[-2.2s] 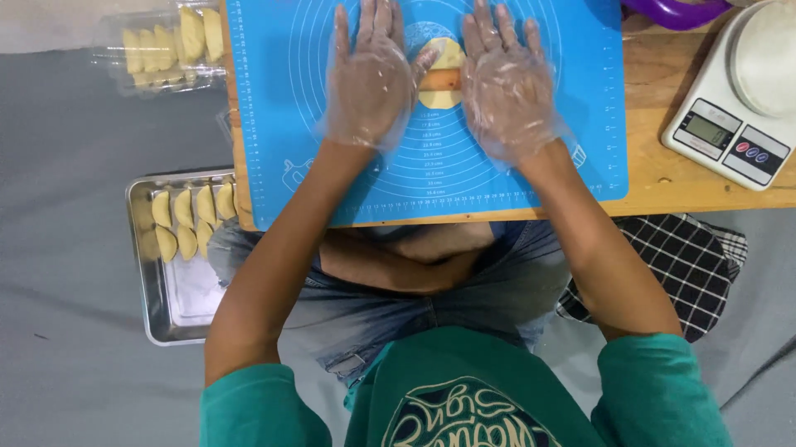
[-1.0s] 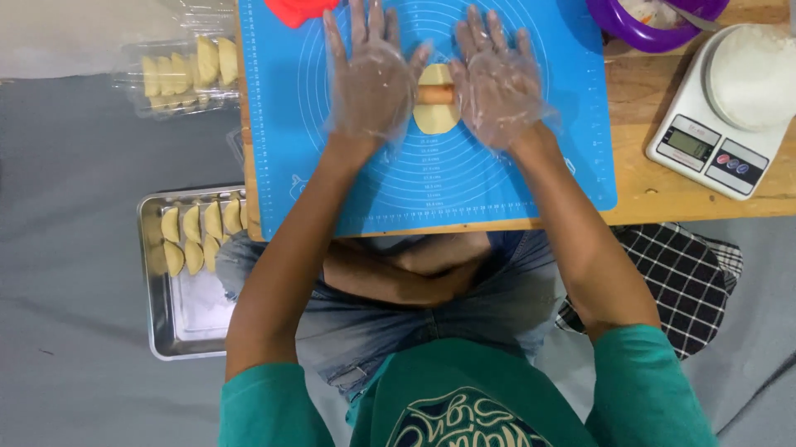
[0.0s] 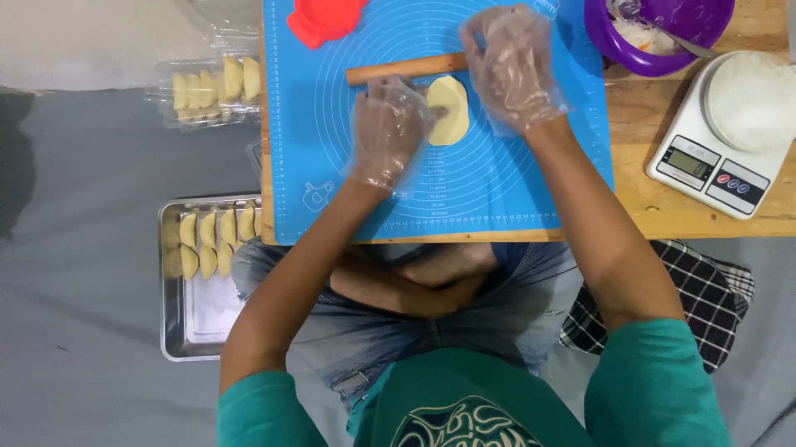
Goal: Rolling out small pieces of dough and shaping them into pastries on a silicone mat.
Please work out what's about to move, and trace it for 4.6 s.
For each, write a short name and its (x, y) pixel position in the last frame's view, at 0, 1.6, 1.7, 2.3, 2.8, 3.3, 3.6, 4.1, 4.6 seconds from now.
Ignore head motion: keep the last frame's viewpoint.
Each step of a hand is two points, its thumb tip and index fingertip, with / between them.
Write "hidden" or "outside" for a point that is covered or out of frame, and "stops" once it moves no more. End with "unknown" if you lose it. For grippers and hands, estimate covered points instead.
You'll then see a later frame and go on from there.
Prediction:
wooden rolling pin: (433, 65) (422, 106) (423, 106) (427, 100) (434, 127) (441, 145) (440, 135) (432, 111) (426, 82)
left hand: (444, 103)/(418, 103) (391, 96)/(372, 109) (387, 96)/(380, 89) (436, 63)/(401, 16) (441, 114)/(408, 68) (441, 143)/(416, 99) (430, 130)/(405, 90) (421, 80)/(381, 44) (401, 50)/(399, 17)
right hand: (474, 33)/(473, 57) (470, 91)/(456, 72) (476, 74)/(463, 51) (438, 61)/(436, 15) (458, 112)/(447, 69) (460, 143)/(455, 95) (462, 132)/(464, 119) (445, 75)/(451, 30) (437, 33)/(450, 40)

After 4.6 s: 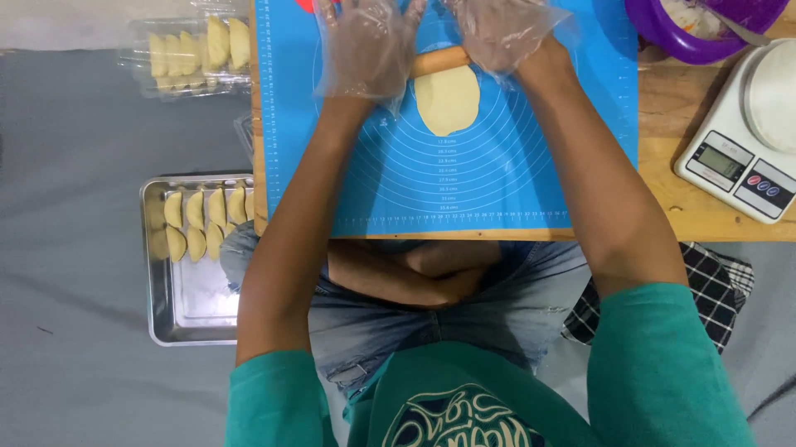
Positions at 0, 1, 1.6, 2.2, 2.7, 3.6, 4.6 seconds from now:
wooden rolling pin: (437, 61) (436, 25) (436, 25) (423, 47) (445, 88) (439, 107) (448, 122)
left hand: (409, 21)/outside (447, 75)/(443, 85) (429, 79)/(425, 78) (365, 59)/(371, 42) (441, 46)/(418, 7) (439, 83)/(413, 29) (422, 129)/(421, 108)
right hand: (451, 3)/(465, 12) (439, 74)/(441, 67) (448, 73)/(458, 58) (487, 35)/(473, 46) (459, 35)/(457, 7) (464, 81)/(455, 33) (475, 110)/(472, 87)

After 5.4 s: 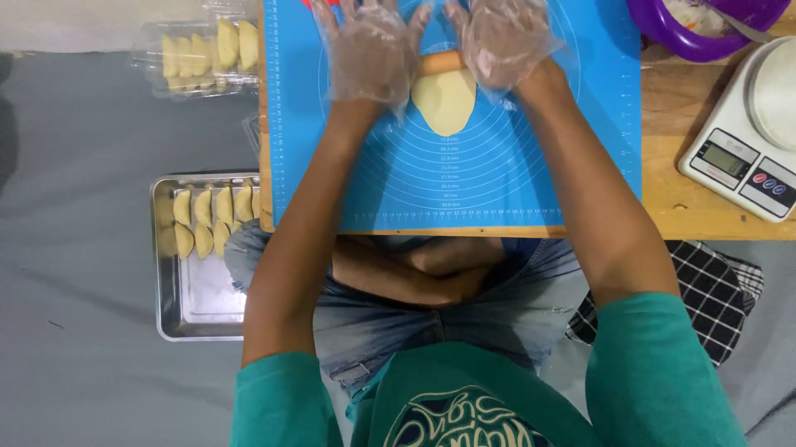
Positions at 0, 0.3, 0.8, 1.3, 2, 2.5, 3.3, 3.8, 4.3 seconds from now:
wooden rolling pin: (437, 63) (433, 51) (420, 32) (423, 26) (423, 26) (409, 36) (434, 98) (460, 109) (459, 132)
left hand: (427, 13)/outside (418, 1)/outside (426, 73)/(391, 77) (454, 82)/(446, 71) (403, 83)/(409, 78) (368, 46)/(372, 51) (426, 72)/(400, 26) (453, 110)/(417, 63) (478, 143)/(436, 92)

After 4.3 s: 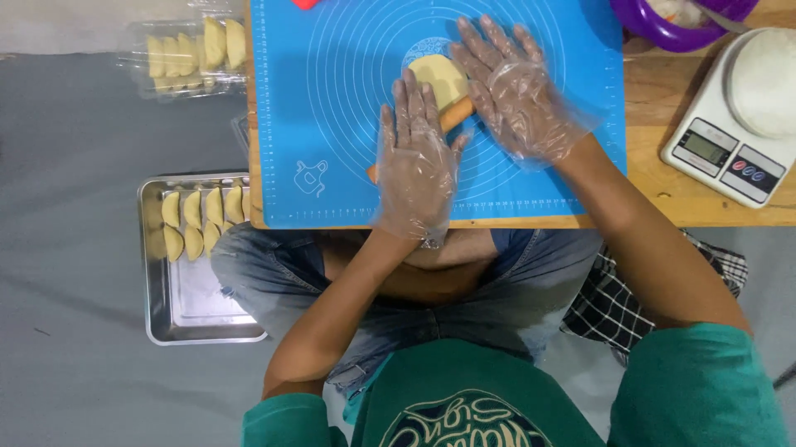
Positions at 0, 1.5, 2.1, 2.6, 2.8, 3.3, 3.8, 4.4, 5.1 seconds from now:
wooden rolling pin: (450, 119) (413, 65) (382, 34) (395, 38) (395, 38) (395, 38) (395, 38) (406, 74) (426, 90)
flat piece of yellow dough: (438, 88) (438, 88) (434, 84) (431, 91) (436, 99) (456, 80) (432, 97) stops
left hand: (470, 131)/(427, 81) (397, 26)/outside (405, 76)/(384, 91) (402, 77)/(409, 88) (438, 81)/(434, 88) (436, 85)/(438, 77) (391, 83)/(384, 84) (382, 91)/(381, 67) (422, 49)/(407, 3)
right hand: (471, 87)/(448, 43) (421, 20)/(436, 16) (410, 4)/(411, 0) (424, 64)/(413, 60) (422, 74)/(420, 71) (457, 57)/(459, 62) (461, 38)/(461, 41) (462, 57)/(448, 58) (448, 66)/(437, 17)

